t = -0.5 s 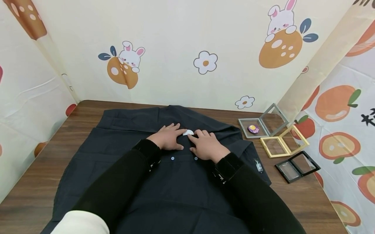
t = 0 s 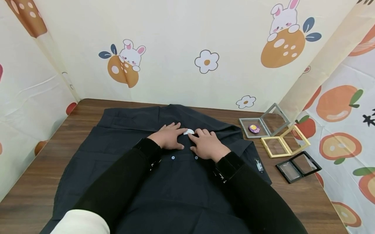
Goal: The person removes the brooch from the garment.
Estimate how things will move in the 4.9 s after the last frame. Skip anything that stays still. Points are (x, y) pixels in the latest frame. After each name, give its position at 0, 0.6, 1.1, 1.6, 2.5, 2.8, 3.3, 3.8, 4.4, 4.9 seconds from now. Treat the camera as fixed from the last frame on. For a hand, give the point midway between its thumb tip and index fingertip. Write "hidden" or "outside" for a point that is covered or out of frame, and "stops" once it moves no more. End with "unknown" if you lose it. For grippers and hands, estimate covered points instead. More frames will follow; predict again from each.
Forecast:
red round brooch with white back: (189, 132) (189, 132) (189, 132) (188, 132) (189, 131) (189, 131) (186, 131) (182, 131) (182, 124) (186, 128)
right hand: (188, 142) (188, 142) (189, 142) (188, 142) (188, 142) (189, 142) (189, 142) (189, 142) (190, 142) (190, 134)

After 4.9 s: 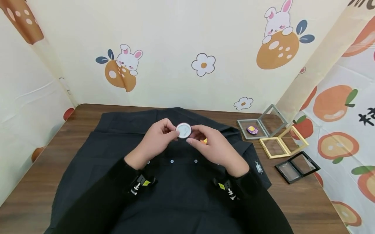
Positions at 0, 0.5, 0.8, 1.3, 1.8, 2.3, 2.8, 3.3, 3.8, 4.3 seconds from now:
red round brooch with white back: (183, 131) (189, 140) (191, 143) (192, 145) (193, 145) (192, 144) (191, 143) (191, 143) (195, 155) (198, 160)
left hand: (178, 132) (182, 144) (183, 148) (184, 151) (185, 152) (184, 151) (183, 148) (184, 146) (188, 156) (191, 160)
right hand: (188, 136) (190, 143) (191, 146) (193, 148) (193, 147) (192, 146) (191, 144) (192, 144) (192, 154) (194, 161)

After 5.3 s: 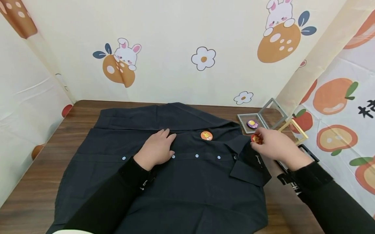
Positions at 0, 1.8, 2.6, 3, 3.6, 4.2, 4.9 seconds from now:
red round brooch with white back: (257, 139) hidden (275, 141) stops
orange round brooch with white back: (206, 136) (206, 136) (209, 135) (211, 135) (211, 132) (211, 128) (210, 127)
left hand: (174, 144) (174, 146) (173, 147) (183, 140) (204, 133) (206, 131) (207, 129)

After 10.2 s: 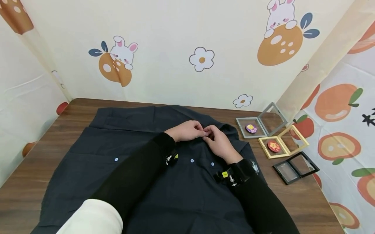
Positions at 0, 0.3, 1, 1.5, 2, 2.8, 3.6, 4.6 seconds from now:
orange round brooch with white back: (204, 134) (203, 133) (197, 132) (196, 130) (198, 129) (199, 129) (191, 138) (196, 143)
left hand: (204, 134) (204, 133) (198, 132) (198, 131) (201, 127) (199, 127) (186, 140) (191, 146)
right hand: (203, 135) (204, 135) (203, 139) (210, 143) (210, 138) (204, 133) (197, 141) (198, 144)

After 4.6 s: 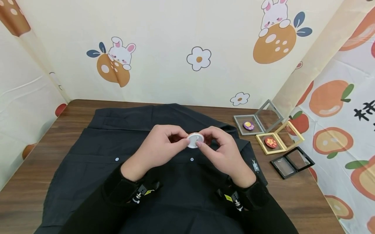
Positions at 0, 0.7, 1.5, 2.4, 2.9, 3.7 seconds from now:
orange round brooch with white back: (195, 140) (196, 141) (194, 140) (195, 144) (201, 156) (210, 165)
left hand: (190, 143) (191, 143) (189, 142) (191, 145) (196, 156) (193, 155)
right hand: (197, 141) (198, 141) (197, 141) (198, 142) (200, 154) (205, 168)

